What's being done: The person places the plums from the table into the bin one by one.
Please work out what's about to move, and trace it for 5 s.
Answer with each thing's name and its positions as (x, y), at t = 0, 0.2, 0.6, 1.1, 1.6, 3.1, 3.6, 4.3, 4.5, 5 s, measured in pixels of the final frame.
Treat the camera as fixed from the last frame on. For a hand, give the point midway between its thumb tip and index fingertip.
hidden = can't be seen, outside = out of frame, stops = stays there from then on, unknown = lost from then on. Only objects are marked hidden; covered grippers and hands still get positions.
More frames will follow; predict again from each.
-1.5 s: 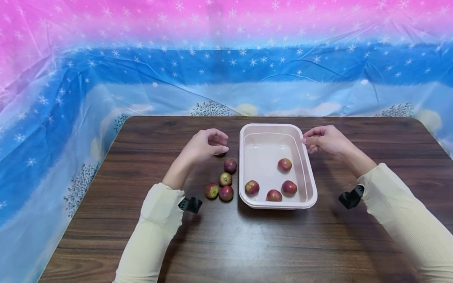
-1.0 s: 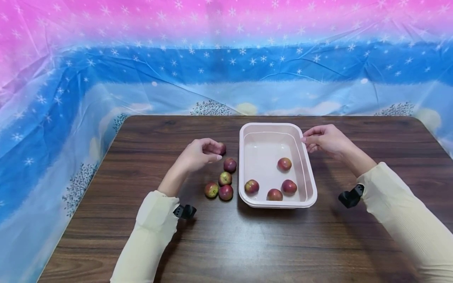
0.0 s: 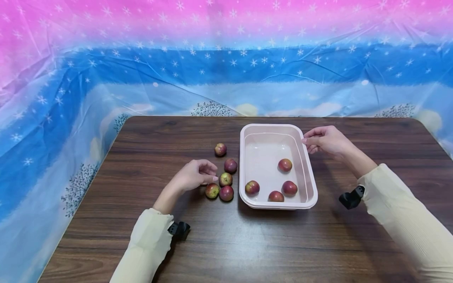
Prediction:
yellow-red plum: (212, 191) (212, 191) (212, 191) (212, 191) (210, 191) (218, 156) (228, 150) (245, 148) (250, 147) (267, 173)
left hand: (213, 173) (213, 175) (212, 179) (211, 180) (209, 179) (215, 146) (224, 139) (240, 136) (245, 136) (245, 137)

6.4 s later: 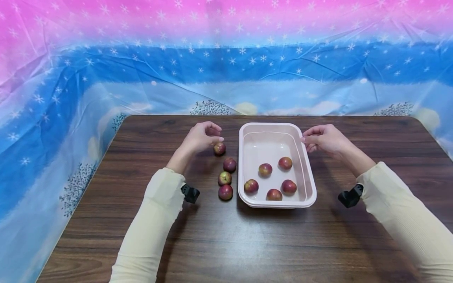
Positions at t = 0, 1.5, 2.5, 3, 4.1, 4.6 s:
red plum with yellow patch: (219, 148) (220, 149) (218, 148) (216, 142) (233, 133) (243, 138)
left hand: (218, 135) (217, 143) (215, 142) (214, 137) (230, 128) (240, 131)

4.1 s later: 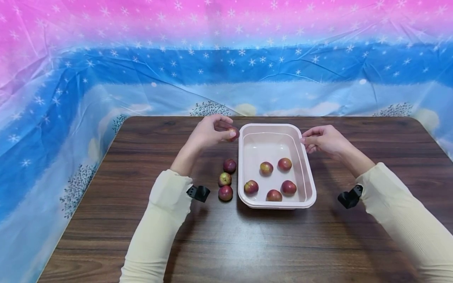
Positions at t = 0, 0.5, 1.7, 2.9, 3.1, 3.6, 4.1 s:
red plum with yellow patch: (232, 134) (243, 138) (254, 167) stops
left hand: (230, 129) (240, 132) (237, 138) (220, 157) (218, 161) (220, 169) (219, 172)

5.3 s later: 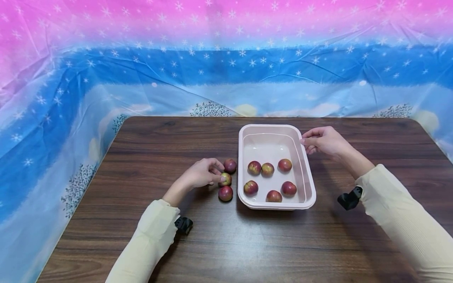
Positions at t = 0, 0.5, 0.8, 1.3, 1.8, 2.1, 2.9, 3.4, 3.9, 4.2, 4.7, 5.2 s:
yellow-green and red plum: (225, 180) (222, 177) (221, 171) (220, 159) (225, 147) (231, 141) (247, 137) (252, 142) (261, 181) stops
left hand: (220, 173) (218, 171) (217, 165) (216, 154) (220, 143) (225, 137) (239, 134) (245, 138) (242, 138) (238, 138) (231, 141) (224, 149)

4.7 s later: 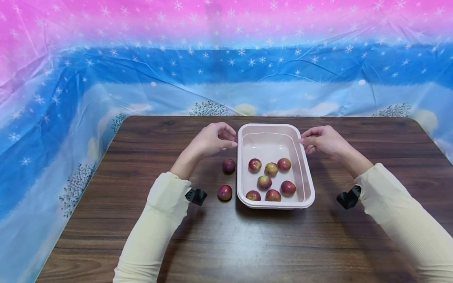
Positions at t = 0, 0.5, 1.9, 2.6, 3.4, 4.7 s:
dark purple-red plum: (229, 166) (229, 166) (229, 166) (224, 163) (219, 149) (235, 134)
left hand: (231, 140) (223, 149) (225, 161) (221, 158) (216, 146) (230, 132)

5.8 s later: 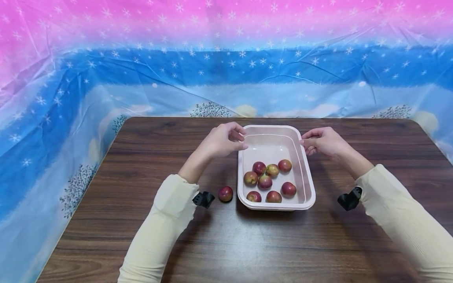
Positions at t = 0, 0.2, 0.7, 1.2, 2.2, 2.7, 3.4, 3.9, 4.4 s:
left hand: (241, 140) (238, 140) (230, 142) (225, 150) (223, 170) (224, 179) (224, 186) (224, 186) (222, 182)

